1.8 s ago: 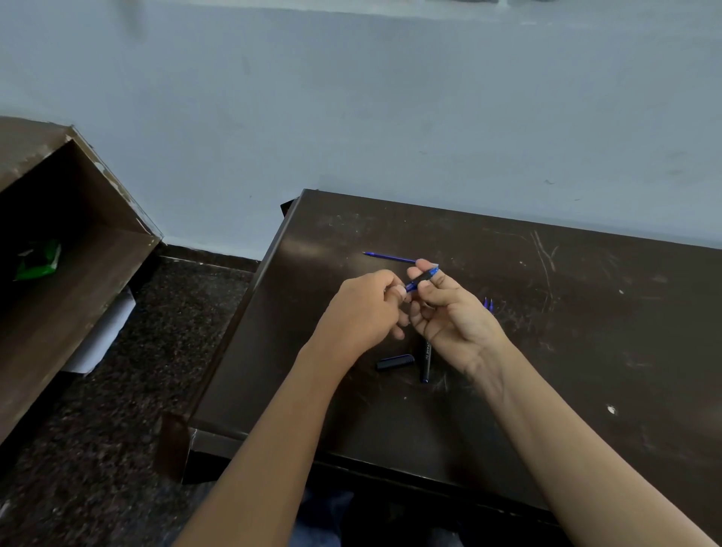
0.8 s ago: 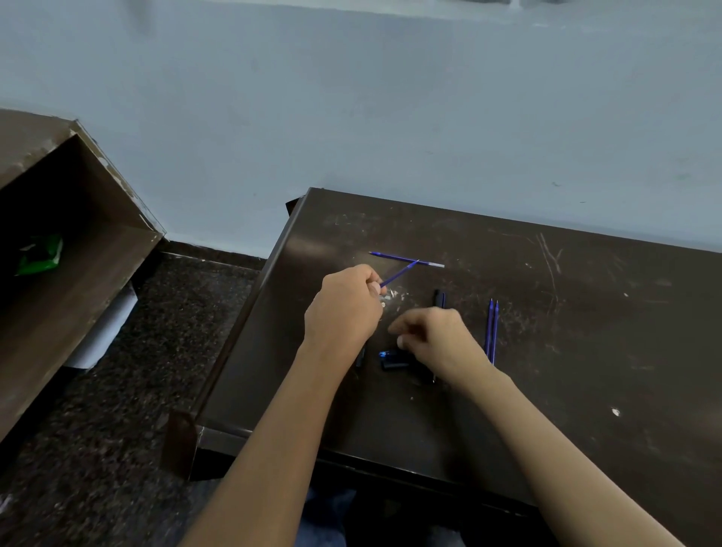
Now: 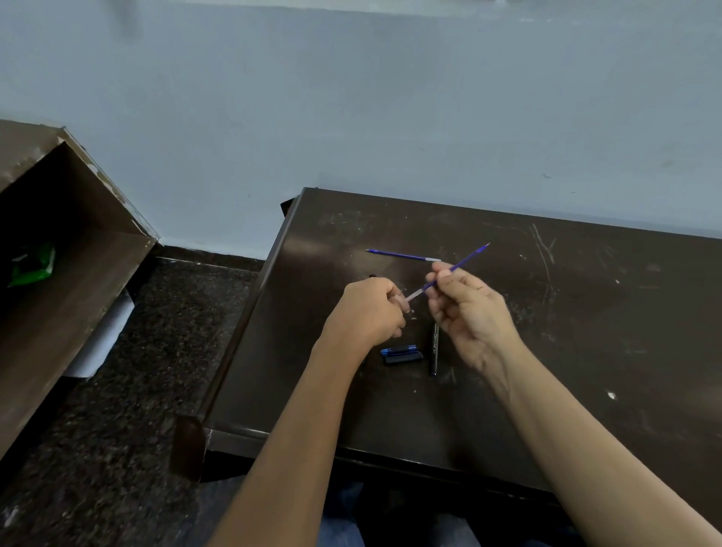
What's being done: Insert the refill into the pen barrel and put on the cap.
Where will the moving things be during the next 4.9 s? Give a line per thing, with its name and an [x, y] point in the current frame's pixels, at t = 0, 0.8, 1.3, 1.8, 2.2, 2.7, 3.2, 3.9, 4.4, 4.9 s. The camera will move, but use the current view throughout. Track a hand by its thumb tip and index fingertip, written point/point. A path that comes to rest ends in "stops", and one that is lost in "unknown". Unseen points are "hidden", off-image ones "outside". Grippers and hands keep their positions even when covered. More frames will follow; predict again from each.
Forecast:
black pen barrel: [373, 277] hidden hidden hidden hidden hidden [398, 291] stops
blue ink refill: [448, 271] [389, 266] [388, 256] [387, 255] [387, 254] [389, 254] [412, 259] stops
blue ink refill: [485, 358] [485, 358] [485, 358] [485, 358] [485, 358] [485, 358] [485, 358] [516, 342] [502, 265] [457, 265]
left hand: [397, 309]/[407, 306] [389, 298]/[392, 298] [388, 296]/[391, 297] [390, 299]/[390, 298] [389, 298]/[391, 300] [388, 297]/[390, 297] [389, 298]/[397, 291] [391, 295]/[396, 295] [394, 281]/[408, 291] [396, 277]/[412, 295]
right hand: [436, 275]/[431, 268] [411, 269]/[407, 265] [408, 257]/[403, 245] [415, 251]/[400, 250] [416, 250]/[399, 250] [413, 249]/[400, 244] [489, 293]/[500, 297] [504, 330]/[518, 329] [486, 259]/[486, 260] [444, 267]/[442, 259]

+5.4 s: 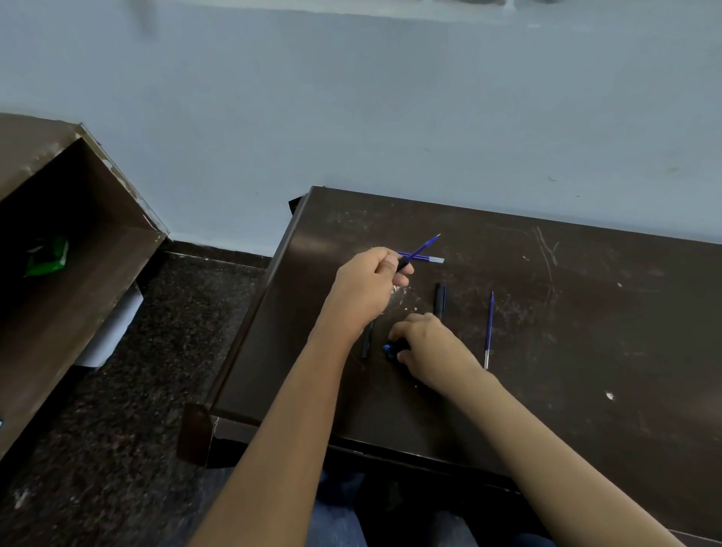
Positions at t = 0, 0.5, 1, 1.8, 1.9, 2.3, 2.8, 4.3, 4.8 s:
black pen barrel: [402, 264] [402, 266] [413, 269] [430, 262] [430, 262] [436, 265] [452, 271] [442, 281] [439, 284]
black pen grip with blue tip: [396, 346] [408, 301] [473, 246] [496, 235] [496, 235] [504, 235] [482, 248] [480, 265] [473, 265]
blue ink refill: [422, 248] [421, 255] [439, 257] [476, 248] [478, 247] [490, 251] hidden hidden hidden
left hand: [389, 251]/[410, 263] [393, 257]/[403, 263] [402, 258]/[411, 261] [418, 249]/[428, 255] [418, 249]/[428, 255] [423, 254]/[433, 260] [441, 255]/[452, 290] [454, 277]/[453, 275] [457, 275]/[451, 274]
right hand: [398, 349]/[389, 330] [413, 307]/[409, 300] [467, 242]/[464, 243] [491, 230]/[489, 228] [492, 228]/[490, 227] [496, 230]/[497, 228] [480, 245]/[479, 236] [468, 261]/[470, 265] [464, 262]/[464, 263]

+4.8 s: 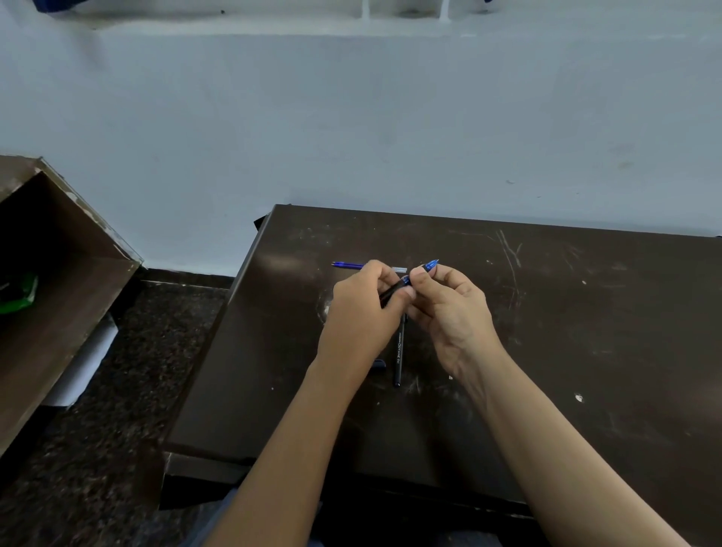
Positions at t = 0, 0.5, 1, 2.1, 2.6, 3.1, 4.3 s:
black pen barrel: [388, 294] [369, 290] [344, 298] [355, 296] [328, 294] [315, 299] [338, 310]
black pen grip with blue tip: [420, 273] [404, 275] [394, 280] [394, 275] [373, 277] [365, 285] hidden
black pen cap: [379, 364] [379, 364] [379, 364] [379, 364] [379, 364] [385, 317] [385, 301]
left hand: [405, 284]/[399, 284] [375, 278]/[376, 297] [360, 283]/[359, 305] [371, 292]/[386, 311] [348, 294]/[358, 302] [335, 294]/[343, 304] [356, 303]/[368, 313]
right hand: [412, 271]/[413, 271] [398, 274]/[395, 270] [389, 278]/[386, 275] [384, 279]/[377, 262] [361, 307]/[367, 293] [379, 323]/[377, 312] [394, 301]/[379, 295]

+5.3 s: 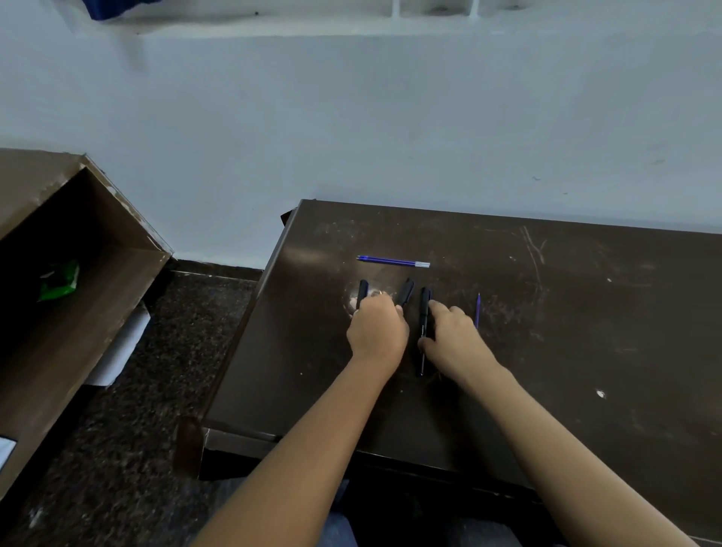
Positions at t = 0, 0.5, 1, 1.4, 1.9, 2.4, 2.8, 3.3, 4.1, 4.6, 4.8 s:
black pen barrel: [400, 306] [411, 321] [411, 321] [401, 354] stops
black pen barrel: hidden [357, 333] [357, 333] [358, 311] [385, 316] [392, 309] [387, 298] [381, 303] [342, 279] [350, 279] [355, 282]
black pen cap: [362, 293] [362, 293] [362, 293] [363, 293] [402, 309] [410, 301] [406, 292] [404, 293] [380, 322] [365, 347] [376, 341]
black pen grip with blue tip: hidden hidden hidden hidden hidden hidden hidden [390, 298] [352, 273] [361, 269] [368, 274]
left hand: [395, 302]/[390, 307] [408, 312]/[405, 301] [410, 311]/[405, 299] [365, 310]/[336, 302] [377, 311]/[383, 316] [389, 302]/[387, 312] [392, 289]/[384, 304] [383, 295]/[373, 317] [341, 274]/[341, 283] [347, 272]/[349, 287] [357, 275]/[353, 284]
right hand: [420, 339]/[431, 299] [419, 340]/[427, 300] [424, 341]/[428, 303] [432, 331]/[435, 299] [395, 290]/[401, 308] [394, 294]/[393, 307] [400, 287]/[393, 297] [397, 289]/[386, 295] [381, 327]/[379, 314] [368, 345]/[372, 337] [378, 301]/[376, 310]

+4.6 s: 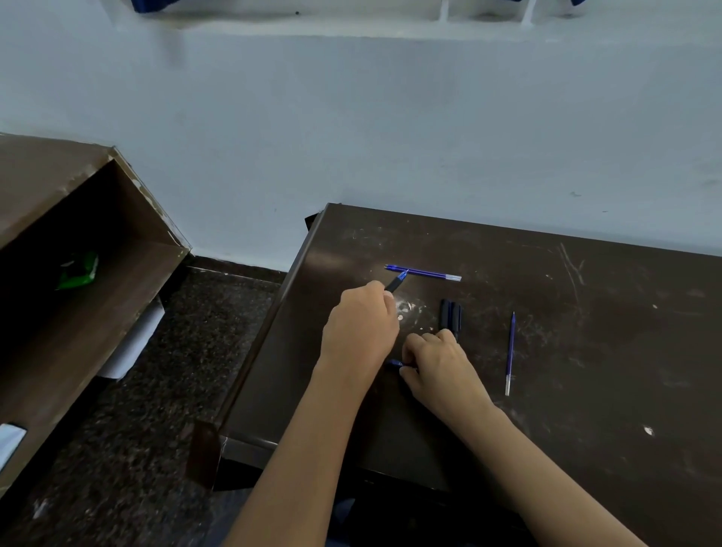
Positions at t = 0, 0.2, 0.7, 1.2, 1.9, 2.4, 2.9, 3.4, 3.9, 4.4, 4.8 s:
black pen barrel: [387, 291] [392, 295] [414, 314] hidden hidden [405, 314] hidden hidden hidden hidden hidden
black pen grip with blue tip: [397, 281] [404, 286] [434, 308] [434, 305] [437, 302] [426, 305] [420, 304] [428, 305] [441, 301] [416, 319] [413, 333]
blue ink refill: hidden hidden hidden hidden hidden hidden hidden hidden [417, 310] [413, 279] [406, 282]
left hand: [383, 283]/[383, 299] [393, 287]/[386, 296] [419, 312]/[409, 327] [409, 306]/[404, 330] [415, 303]/[409, 315] [418, 308]/[407, 305] [404, 301]/[399, 312] [410, 301]/[408, 308] [405, 300]/[408, 306] [383, 284]/[388, 287] [382, 287]/[386, 289]
right hand: [397, 360]/[401, 352] [412, 316]/[408, 324] [419, 300]/[417, 312] [424, 308]/[420, 296] [419, 295]/[413, 296] [417, 300]/[412, 306] [419, 301]/[408, 297] [418, 312]/[416, 289] [437, 304]/[436, 285] [428, 325]/[409, 302] [401, 343]/[392, 334]

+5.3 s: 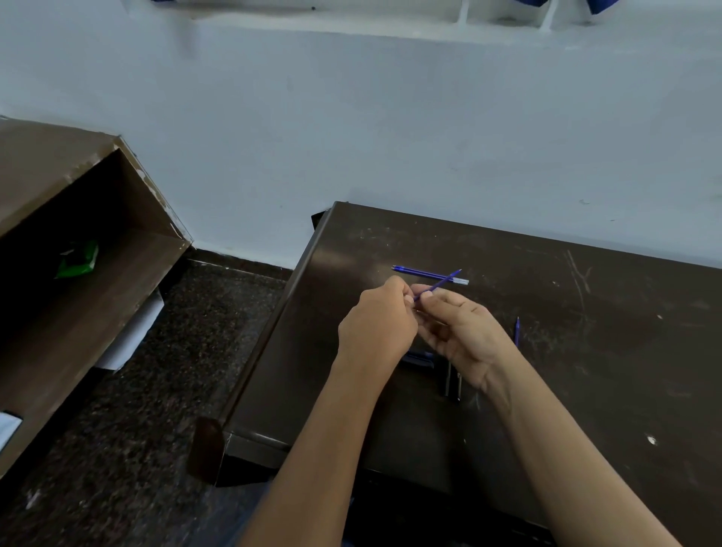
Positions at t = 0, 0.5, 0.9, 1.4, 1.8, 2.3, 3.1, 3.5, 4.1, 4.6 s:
black pen grip with blue tip: [420, 355] [420, 355] [420, 355] [420, 355] [420, 355] [420, 355] [420, 355] [420, 355] [420, 355] [404, 352]
blue ink refill: [437, 285] [446, 260] [423, 290] [407, 275] [404, 274] [404, 274] [429, 280] stops
blue ink refill: [517, 333] [517, 333] [517, 333] [517, 333] hidden hidden [522, 366] [516, 306] [492, 289] [427, 276]
left hand: [409, 296]/[409, 294] [412, 309]/[418, 301] [414, 310]/[416, 301] [410, 304]/[417, 302] [410, 305]/[415, 302] [410, 305]/[415, 301] [394, 302]/[401, 296] [401, 307]/[423, 312] [403, 309]/[429, 308] [393, 286]/[416, 298]
right hand: [419, 297]/[408, 292] [459, 271]/[448, 262] [434, 285]/[432, 282] [425, 273]/[423, 267] [423, 271]/[422, 269] [424, 270]/[421, 268] [516, 353]/[537, 348] [495, 298]/[492, 308] [453, 279]/[445, 277] [406, 356]/[398, 336]

